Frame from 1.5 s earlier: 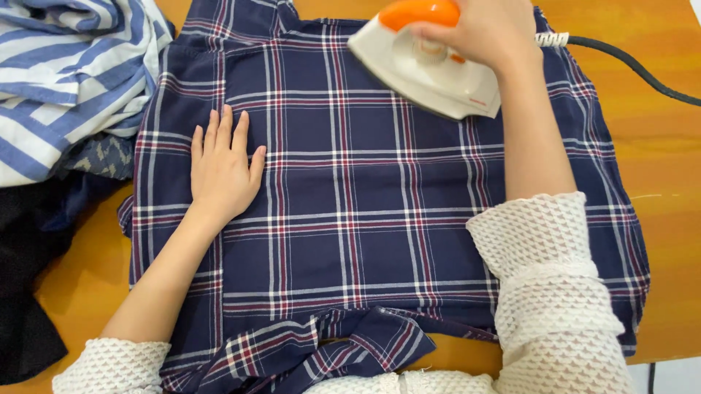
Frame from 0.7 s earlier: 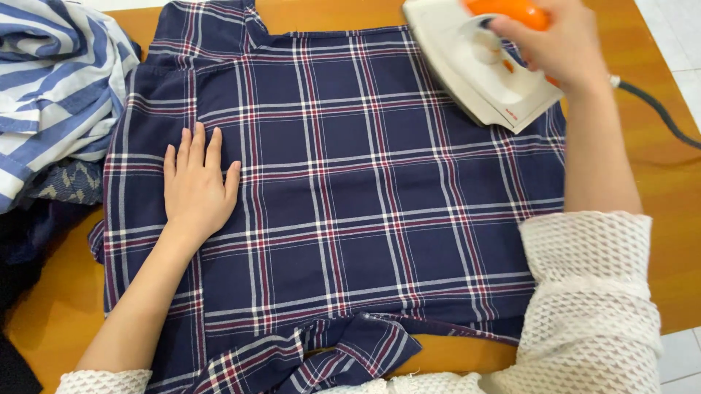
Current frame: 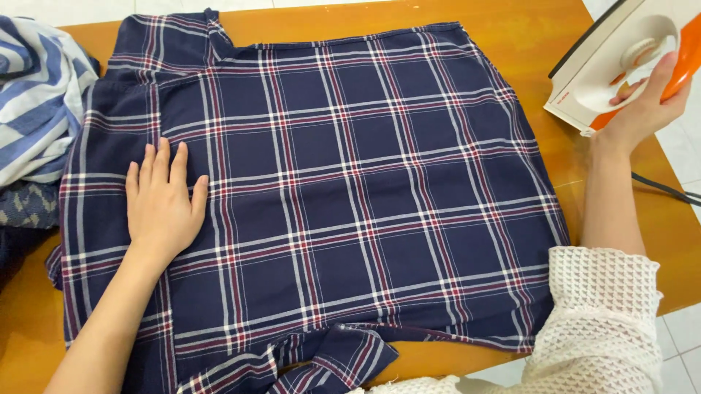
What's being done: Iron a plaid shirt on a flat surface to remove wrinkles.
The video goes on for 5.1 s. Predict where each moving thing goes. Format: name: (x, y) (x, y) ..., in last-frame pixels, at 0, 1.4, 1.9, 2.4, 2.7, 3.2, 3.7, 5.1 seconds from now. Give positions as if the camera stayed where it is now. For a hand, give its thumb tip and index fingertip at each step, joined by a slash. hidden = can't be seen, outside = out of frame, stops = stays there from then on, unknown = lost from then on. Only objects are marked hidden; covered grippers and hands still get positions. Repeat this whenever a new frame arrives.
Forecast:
white iron with orange handle: (627, 63) (538, 90) stops
navy plaid shirt: (312, 197) (312, 197) (321, 191) (325, 185) (316, 183) (318, 251) (324, 274) (322, 243)
left hand: (204, 179)/(181, 145) (205, 174)/(183, 142) (123, 135)/(94, 111) (146, 84)/(123, 83) (60, 43)/(64, 38) (91, 360)/(116, 330) (156, 301)/(139, 205) (138, 296)/(175, 233)
right hand: (673, 61)/(662, 60) (569, 123)/(626, 111) (494, 125)/(514, 96) (459, 55)/(491, 22) (473, 53)/(477, 30) (574, 206)/(576, 194) (507, 221)/(476, 159) (540, 188)/(533, 184)

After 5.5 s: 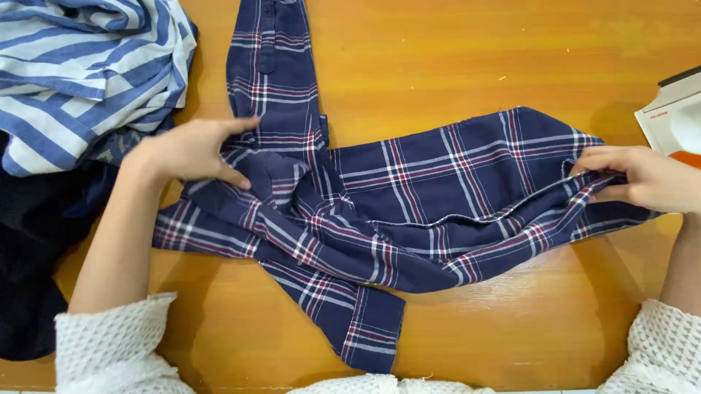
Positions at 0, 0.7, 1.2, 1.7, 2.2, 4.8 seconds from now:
navy plaid shirt: (378, 219) (373, 157) (369, 107) (372, 119) (373, 133) (383, 96)

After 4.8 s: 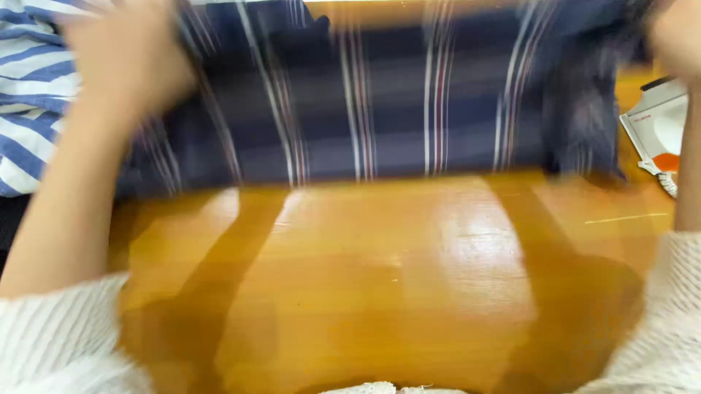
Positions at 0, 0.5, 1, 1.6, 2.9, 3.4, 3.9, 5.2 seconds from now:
white iron with orange handle: (659, 129) (659, 129) (659, 129) (659, 129) (659, 129) (659, 129) (647, 143) (452, 227)
navy plaid shirt: (378, 98) (367, 43) (365, 109) (374, 136) (366, 139) stops
left hand: (201, 116)/(211, 97) (141, 71)/(118, 13) (214, 261)/(248, 224) outside/(259, 329) (235, 158)/(203, 118) (236, 159)/(206, 122) (235, 161)/(207, 123) (230, 194)/(219, 162)
right hand: (616, 68)/(583, 58) (473, 153)/(462, 128) (602, 187)/(549, 161) (604, 254)/(577, 218) unknown

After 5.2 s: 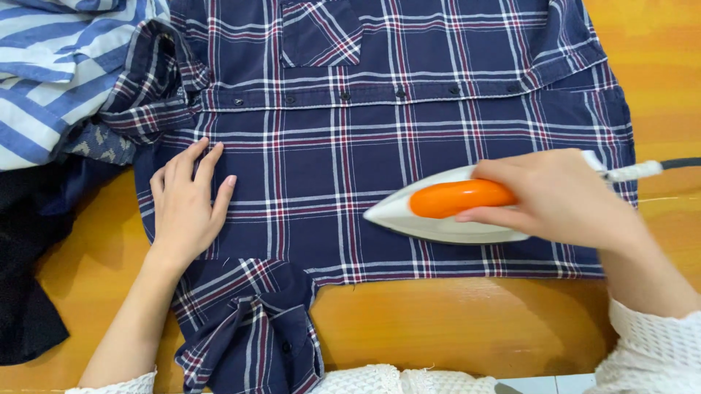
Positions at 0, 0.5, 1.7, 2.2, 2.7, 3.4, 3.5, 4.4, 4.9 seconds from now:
white iron with orange handle: (466, 206) (310, 219) (470, 180) (548, 166) (511, 168) (325, 180) (330, 178) (543, 146) (479, 155)
left hand: (231, 181)/(219, 148) (182, 171)/(200, 146) (237, 188)/(212, 140) (239, 188)/(215, 141) (240, 188)/(215, 140) (220, 177)/(215, 143) stops
right hand: (465, 218)/(483, 194) (275, 235)/(299, 191) (458, 171)/(431, 140) (546, 148)/(534, 123) (510, 154)/(496, 125) (304, 174)/(302, 143) (308, 171)/(312, 142) (533, 121)/(570, 129) (467, 153)/(496, 132)

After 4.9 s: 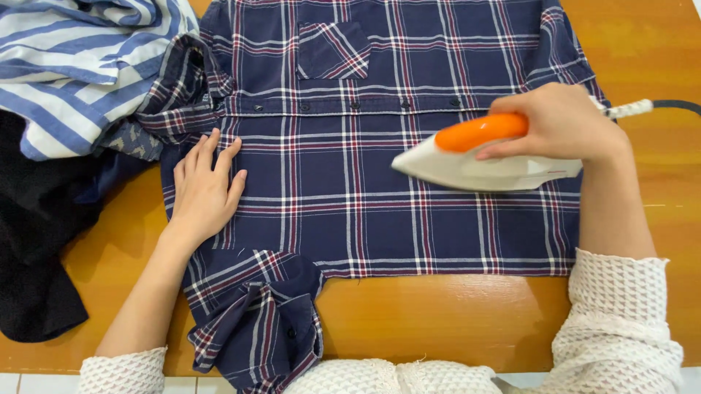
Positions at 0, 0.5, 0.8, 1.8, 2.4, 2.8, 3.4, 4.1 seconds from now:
white iron with orange handle: (487, 153) (394, 161) (369, 145) (326, 148) (330, 161) (404, 168) (580, 151) (543, 154)
left hand: (242, 173)/(237, 142) (242, 173)/(238, 143) (240, 172)/(236, 142) (212, 175)/(214, 133) (225, 170)/(217, 135) (229, 168)/(227, 139) (250, 172)/(228, 140) (249, 174)/(231, 141)
right hand: (476, 154)/(503, 135) (381, 163)/(389, 127) (354, 154)/(361, 114) (292, 141)/(322, 115) (297, 156)/(327, 132) (385, 166)/(396, 136) (569, 119)/(606, 133) (532, 141)/(562, 136)

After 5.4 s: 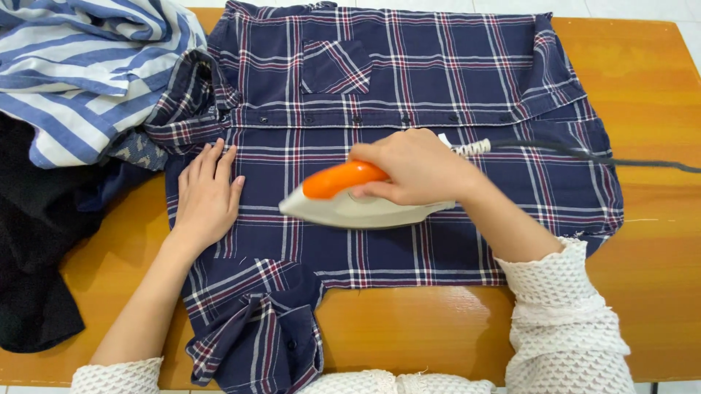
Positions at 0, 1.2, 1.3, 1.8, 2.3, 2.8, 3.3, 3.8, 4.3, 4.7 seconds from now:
white iron with orange handle: (367, 197) (384, 204) (376, 190) (389, 204) (440, 205) (504, 223) (536, 200) (525, 182) (488, 201) (431, 197)
right hand: (358, 196)/(354, 163) (368, 213)/(365, 180) (358, 189)/(365, 161) (372, 209)/(371, 179) (434, 207)/(431, 178) (509, 227)/(527, 217) (532, 194)/(560, 195) (518, 168)/(546, 173) (487, 195)/(511, 184) (421, 202)/(442, 177)

